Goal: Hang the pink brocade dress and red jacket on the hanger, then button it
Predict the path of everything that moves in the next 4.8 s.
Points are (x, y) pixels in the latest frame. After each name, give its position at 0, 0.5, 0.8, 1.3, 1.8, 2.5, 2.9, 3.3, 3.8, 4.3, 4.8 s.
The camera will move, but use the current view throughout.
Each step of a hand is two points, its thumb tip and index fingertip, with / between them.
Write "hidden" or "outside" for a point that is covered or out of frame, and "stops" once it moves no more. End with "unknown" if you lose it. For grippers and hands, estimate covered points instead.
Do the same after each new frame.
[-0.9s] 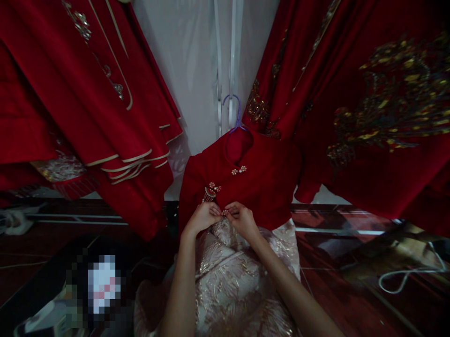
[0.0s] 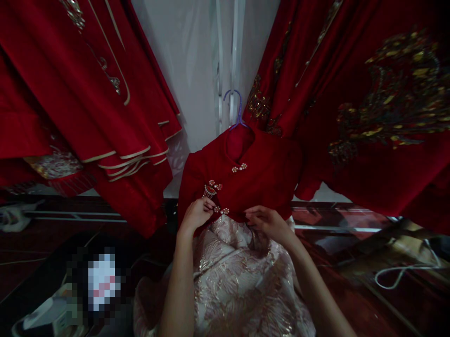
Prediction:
red jacket with flower buttons: (239, 182) (239, 182) (239, 183) (239, 182) (240, 183) (239, 183) (239, 183) (243, 184) (248, 180) (253, 187) (241, 151)
pink brocade dress: (232, 278) (232, 278) (232, 278) (232, 278) (232, 278) (232, 278) (232, 278) (232, 278) (232, 278) (237, 267) (242, 258)
left hand: (212, 212)/(217, 208) (219, 215)/(220, 210) (220, 214)/(220, 210) (222, 211)/(220, 209) (229, 220)/(229, 219) (215, 188)/(218, 185) (223, 185)/(227, 185) (243, 172)/(243, 168) (245, 169)/(248, 170) unknown
right hand: (244, 212)/(242, 210) (232, 216)/(232, 205) (229, 219)/(228, 208) (229, 220)/(227, 211) (230, 225)/(230, 208) (237, 228)/(230, 221) (235, 229)/(231, 224) (244, 229)/(243, 228) (244, 226)/(243, 213) (243, 161)/(256, 147) (283, 135)/(287, 141)

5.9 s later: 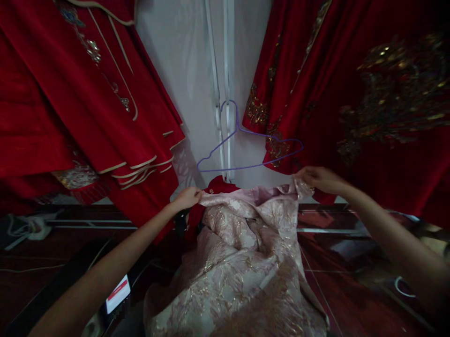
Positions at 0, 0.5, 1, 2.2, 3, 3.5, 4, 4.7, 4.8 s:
red jacket with flower buttons: (214, 187) (194, 228) (194, 228) (194, 228) (194, 228) (196, 208) (200, 200) (192, 187) (187, 190)
pink brocade dress: (243, 262) (245, 260) (246, 261) (247, 254) (242, 256) (241, 252) (244, 248) stops
left hand: (204, 193)/(202, 199) (238, 183)/(238, 184) (234, 186)/(234, 187) (189, 172)/(192, 173) (204, 159)/(207, 162) (209, 190)/(209, 186) (200, 186)/(201, 191) (210, 144)/(203, 156) (203, 152)/(195, 163)
right hand: (300, 173)/(298, 176) (298, 151)/(295, 151) (317, 150)/(314, 148) (283, 141)/(284, 142) (281, 144)/(284, 144) (279, 143)/(284, 145) (281, 143)/(286, 145) (285, 142)/(292, 145) (285, 142)/(293, 145)

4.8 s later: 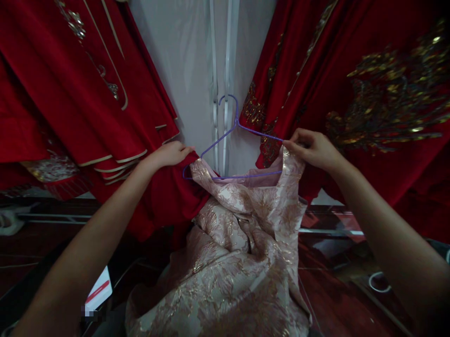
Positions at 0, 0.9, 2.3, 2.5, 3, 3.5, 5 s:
red jacket with flower buttons: (179, 190) (208, 182) (214, 183) (214, 183) (218, 186) (238, 175) (239, 188)
pink brocade dress: (239, 253) (236, 254) (234, 278) stops
left hand: (197, 149)/(189, 161) (217, 128)/(222, 134) (213, 139)/(220, 147) (213, 142)/(218, 150) (221, 153)/(219, 153) (227, 182)/(225, 176) (237, 182)/(238, 181)
right hand: (283, 144)/(290, 148) (233, 162)/(236, 163) (322, 141)/(322, 138) (324, 150)/(328, 144) (305, 140)/(302, 147) (241, 183)/(239, 175) (242, 180)/(241, 175)

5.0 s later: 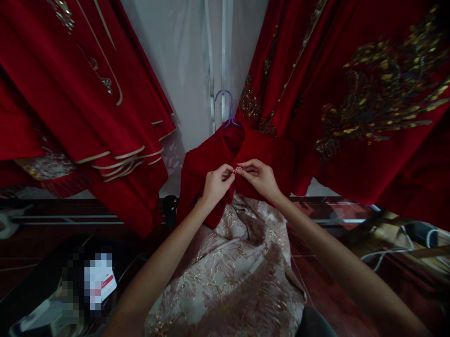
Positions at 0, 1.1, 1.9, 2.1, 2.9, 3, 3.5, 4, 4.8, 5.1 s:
red jacket with flower buttons: (238, 178) (238, 179) (239, 177) (238, 177) (245, 174) (245, 173) (238, 179) (236, 177) stops
left hand: (235, 174)/(236, 173) (239, 175)/(238, 175) (233, 178)/(236, 173) (240, 191)/(244, 191) (252, 178)/(251, 181) (239, 165)/(239, 170) (223, 178)/(222, 180) (215, 192)/(211, 188) (213, 189)/(209, 183) (214, 189)/(208, 183)
right hand: (240, 171)/(239, 167) (242, 172)/(239, 163) (242, 183)/(245, 163) (256, 193)/(254, 185) (260, 161)/(259, 159) (261, 158)/(259, 157) (242, 178)/(243, 178) (223, 196)/(222, 186) (218, 188)/(217, 182) (218, 188)/(217, 184)

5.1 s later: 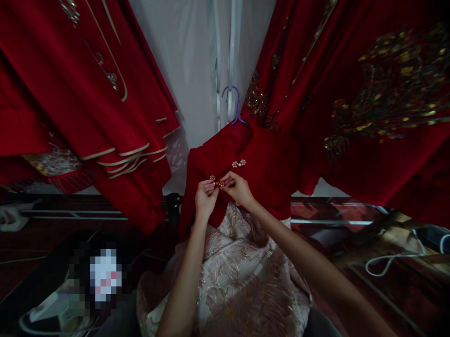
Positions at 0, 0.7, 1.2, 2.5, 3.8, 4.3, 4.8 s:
left hand: (218, 188)/(212, 181) (219, 186)/(216, 182) (218, 187)/(217, 184) (213, 198)/(216, 188) (236, 207)/(240, 202) (240, 206)/(236, 198) (240, 205)/(238, 201)
right hand: (223, 187)/(222, 182) (220, 185)/(220, 183) (222, 184)/(219, 182) (249, 206)/(247, 204) (246, 201)/(247, 198) stops

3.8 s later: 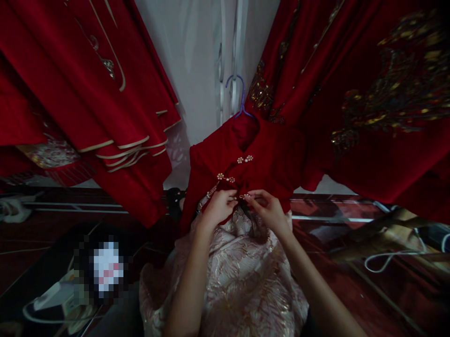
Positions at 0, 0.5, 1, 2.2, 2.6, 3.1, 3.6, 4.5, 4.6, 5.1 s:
red jacket with flower buttons: (245, 173) (244, 173) (244, 173) (244, 174) (244, 173) (245, 174) (249, 175) (249, 179) (247, 181) (245, 143)
left hand: (238, 202)/(242, 198) (241, 202)/(238, 194) (241, 200)/(240, 197) (241, 202)/(237, 201) (239, 194)/(236, 194) (222, 181)/(224, 179) (243, 167)/(244, 161) (234, 165)/(230, 167) (224, 162)/(221, 166) (211, 145)/(210, 148)
right hand: (248, 196)/(248, 194) (248, 196)/(249, 194) (246, 197)/(246, 195) (245, 202)/(244, 200) (247, 201)/(246, 198) (249, 207)/(245, 207) (268, 218)/(263, 217) (243, 156)/(238, 149) (238, 152)/(243, 144) (284, 125)/(292, 133)

